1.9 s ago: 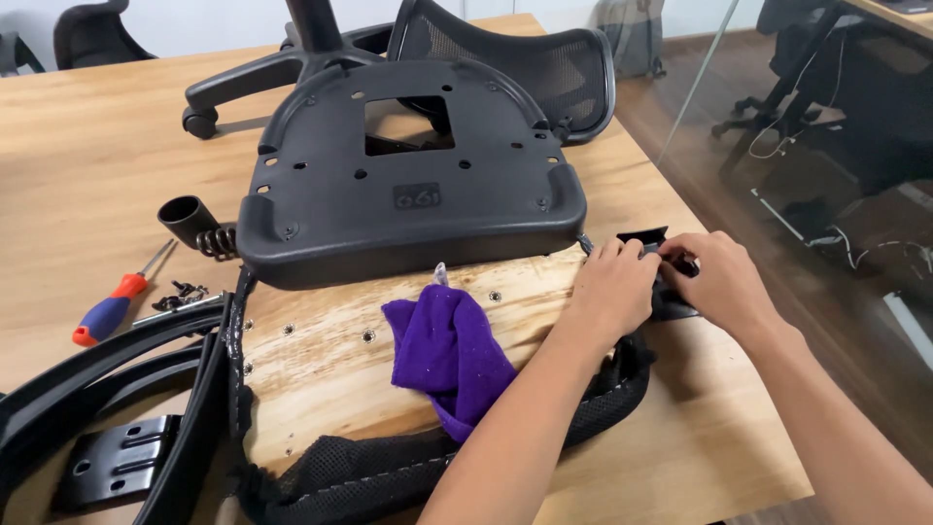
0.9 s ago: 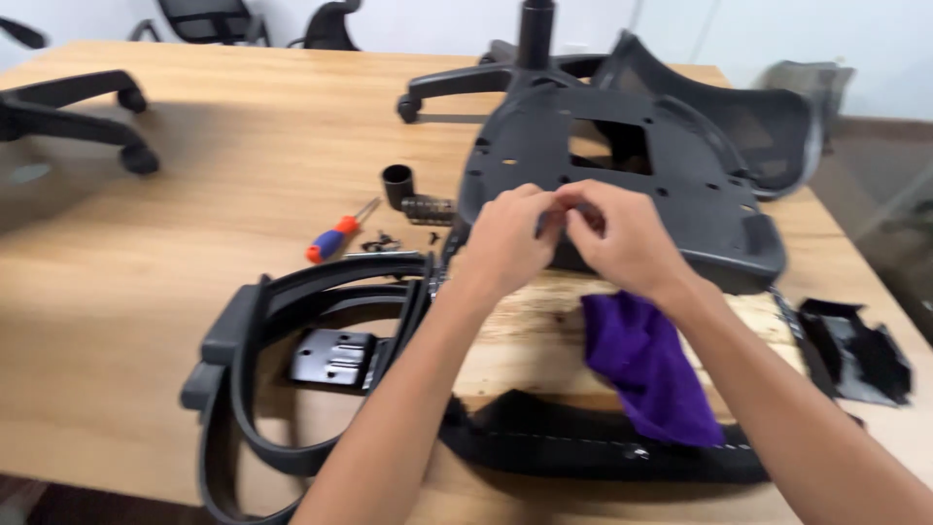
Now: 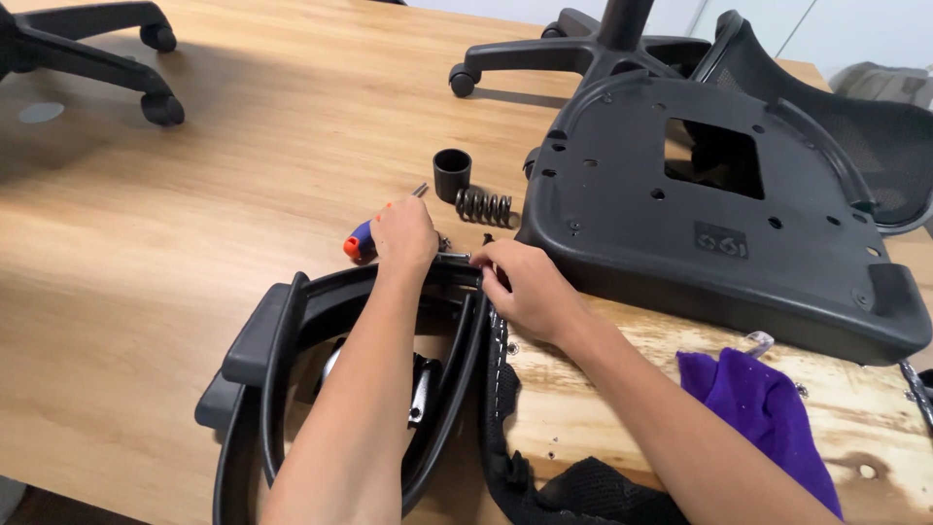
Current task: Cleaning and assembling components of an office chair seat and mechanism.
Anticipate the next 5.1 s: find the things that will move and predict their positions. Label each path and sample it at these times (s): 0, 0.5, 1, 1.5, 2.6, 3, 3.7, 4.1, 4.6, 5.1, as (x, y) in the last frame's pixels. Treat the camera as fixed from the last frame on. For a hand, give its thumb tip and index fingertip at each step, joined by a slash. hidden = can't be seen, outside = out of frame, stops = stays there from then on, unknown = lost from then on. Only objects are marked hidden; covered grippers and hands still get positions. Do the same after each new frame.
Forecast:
purple cloth: (755, 416) (755, 416) (739, 442) (768, 435) (779, 427) (765, 452) (766, 435) (765, 439) (769, 424) (755, 429)
small black screw: hidden (487, 183) hidden hidden (792, 373) (796, 378) (802, 386) (805, 391) (772, 360) (763, 357)
left hand: (422, 224)/(418, 222) (483, 165)/(473, 171) (745, 313)/(722, 337) (784, 365)/(771, 370) (785, 384)/(785, 376) (763, 379)/(771, 378) (763, 392)/(787, 391) (783, 385)/(789, 390) (781, 373)/(795, 354) (759, 344)/(779, 341)
right hand: (485, 271)/(476, 261) (536, 272)/(524, 258) (742, 444)/(758, 378) (786, 407)/(779, 364) (853, 379)/(803, 392) (799, 399)/(780, 386) (822, 383)/(805, 375) (815, 382)/(798, 379) (835, 383)/(821, 366) (806, 394)/(836, 371)

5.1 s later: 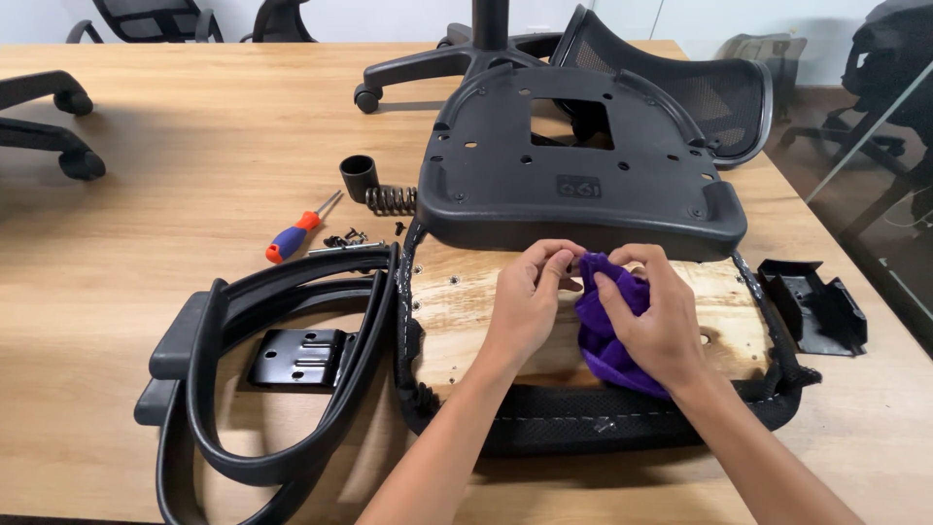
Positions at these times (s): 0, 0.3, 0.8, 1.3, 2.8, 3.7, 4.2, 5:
purple cloth: (606, 328) (607, 336) (613, 331) (614, 330) (619, 336) (575, 341) stops
small black screw: (576, 261) (585, 261) (597, 267) hidden (587, 254) hidden hidden hidden
left hand: (569, 252)/(586, 248) (585, 265)/(593, 254) (591, 274)/(601, 259) (591, 270)/(596, 254) (573, 253)/(586, 241) (801, 306)/(809, 293) (793, 329)/(782, 320) (414, 217)/(411, 221)
right hand: (600, 278)/(616, 257) (598, 285)/(603, 262) (608, 274)/(607, 263) (619, 269)/(608, 253) (611, 279)/(609, 263) (834, 292)/(844, 281) (830, 309)/(828, 296) (436, 227)/(428, 216)

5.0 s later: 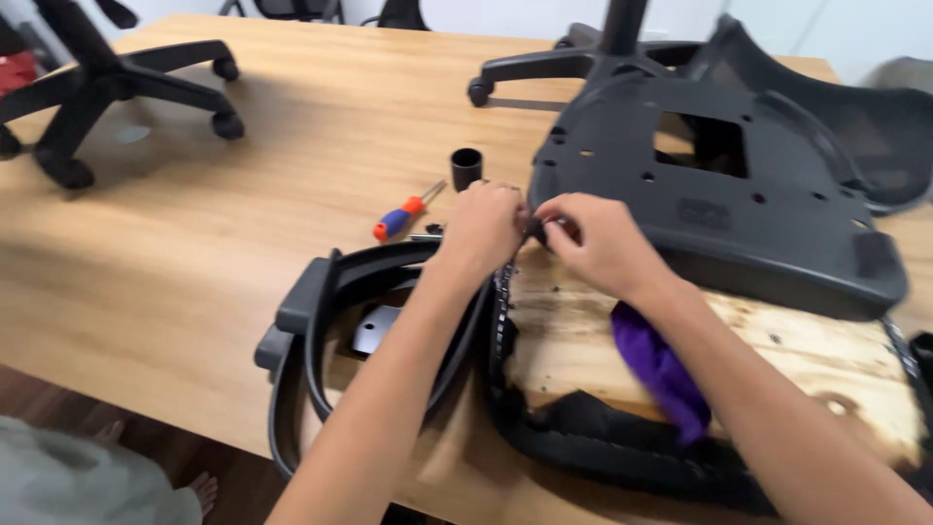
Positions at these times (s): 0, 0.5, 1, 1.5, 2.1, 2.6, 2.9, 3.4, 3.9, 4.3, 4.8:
purple cloth: (659, 365) (659, 365) (659, 365) (659, 365) (622, 386) (696, 346) (691, 351) (678, 358) (696, 368) (688, 371) (703, 379)
small black screw: hidden hidden hidden hidden (648, 282) (729, 342) (717, 330) (713, 332) hidden hidden hidden
left hand: (522, 212)/(518, 216) (412, 232)/(407, 227) (413, 238)/(403, 233) (440, 190)/(437, 191) (641, 290)/(641, 286) (710, 338)/(715, 330) (701, 331)/(709, 325) (702, 326)/(702, 330) (727, 352)/(706, 352) (702, 337)/(691, 351) (735, 369)/(711, 357)
right hand: (550, 227)/(542, 214) (435, 238)/(435, 231) (413, 236)/(414, 235) (440, 205)/(439, 195) (650, 382)/(644, 339) (744, 332)/(736, 310) (757, 329)/(719, 311) (718, 352)/(706, 327) (726, 358)/(714, 349) (705, 367)/(712, 349) (742, 356)/(702, 349)

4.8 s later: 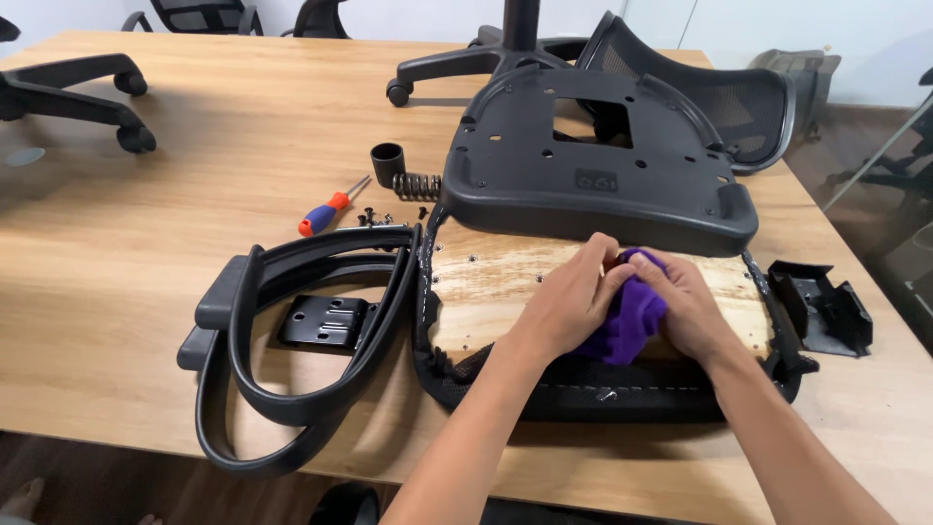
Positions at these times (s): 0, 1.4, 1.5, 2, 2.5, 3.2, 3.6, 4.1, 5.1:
purple cloth: (627, 314) (602, 311) (605, 309) (609, 309) (607, 311) (606, 311) (631, 309) (604, 298) (604, 298)
left hand: (625, 262)/(610, 261) (612, 260)/(619, 238) (607, 257)/(616, 237) (590, 252)/(598, 239) (602, 257)/(600, 255) (594, 256)/(609, 234) (630, 257)/(637, 243) (782, 295)/(788, 256) (545, 172)/(544, 178)
right hand: (636, 261)/(609, 265) (616, 265)/(619, 249) (622, 261)/(623, 248) (619, 267)/(616, 244) (618, 268)/(615, 245) (626, 264)/(622, 255) (668, 249)/(666, 248) (804, 258)/(801, 252) (573, 190)/(567, 179)

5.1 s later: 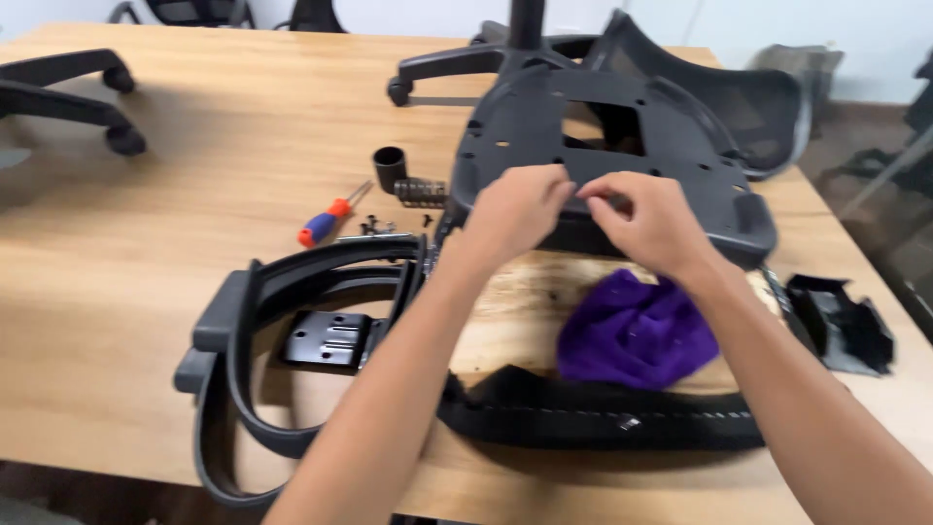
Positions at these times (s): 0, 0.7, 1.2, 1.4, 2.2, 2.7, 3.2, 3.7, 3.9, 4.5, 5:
purple cloth: (634, 332) (634, 332) (634, 332) (634, 332) (634, 332) (621, 356) (653, 346) (650, 337) (643, 340) (641, 345) (648, 352)
small metal washer: hidden hidden hidden hidden (475, 182) (629, 299) hidden hidden hidden hidden (638, 300)
long silver bolt: (373, 238) (373, 238) (391, 223) (394, 227) (373, 234) stops
left hand: (564, 185)/(563, 190) (376, 224)/(372, 216) (377, 212)/(368, 213) (372, 214)/(370, 212) (466, 177)/(460, 178) (616, 300)/(627, 288) (631, 299)/(639, 283) (617, 291)/(614, 303) (626, 291)/(618, 304) (635, 308)/(629, 292) (635, 313)/(642, 294)
right hand: (594, 205)/(588, 192) (408, 208)/(404, 204) (405, 210)/(405, 207) (407, 215)/(405, 210) (471, 195)/(481, 190) (613, 359)/(621, 328) (652, 303)/(651, 288) (631, 313)/(631, 307) (637, 310)/(634, 300) (651, 307)/(649, 291) (650, 309)/(642, 303)

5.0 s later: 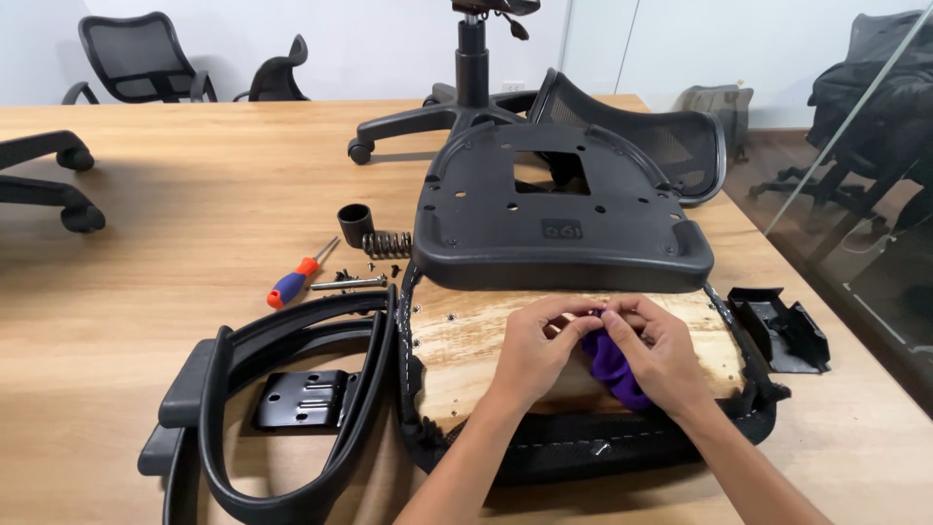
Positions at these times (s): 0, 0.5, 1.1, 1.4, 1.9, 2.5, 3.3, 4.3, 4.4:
small metal washer: (598, 314) (583, 315) (575, 306) (576, 313) hidden hidden hidden hidden (574, 313)
left hand: (596, 324)/(599, 306) (575, 308)/(583, 306) (574, 311)/(576, 289) (574, 319)/(560, 310) (574, 321)/(556, 322) (575, 325)/(559, 326) (570, 321)/(558, 321) stops
right hand: (610, 320)/(602, 316) (608, 325)/(605, 321) (591, 337)/(594, 324) (593, 324)/(593, 307) stops

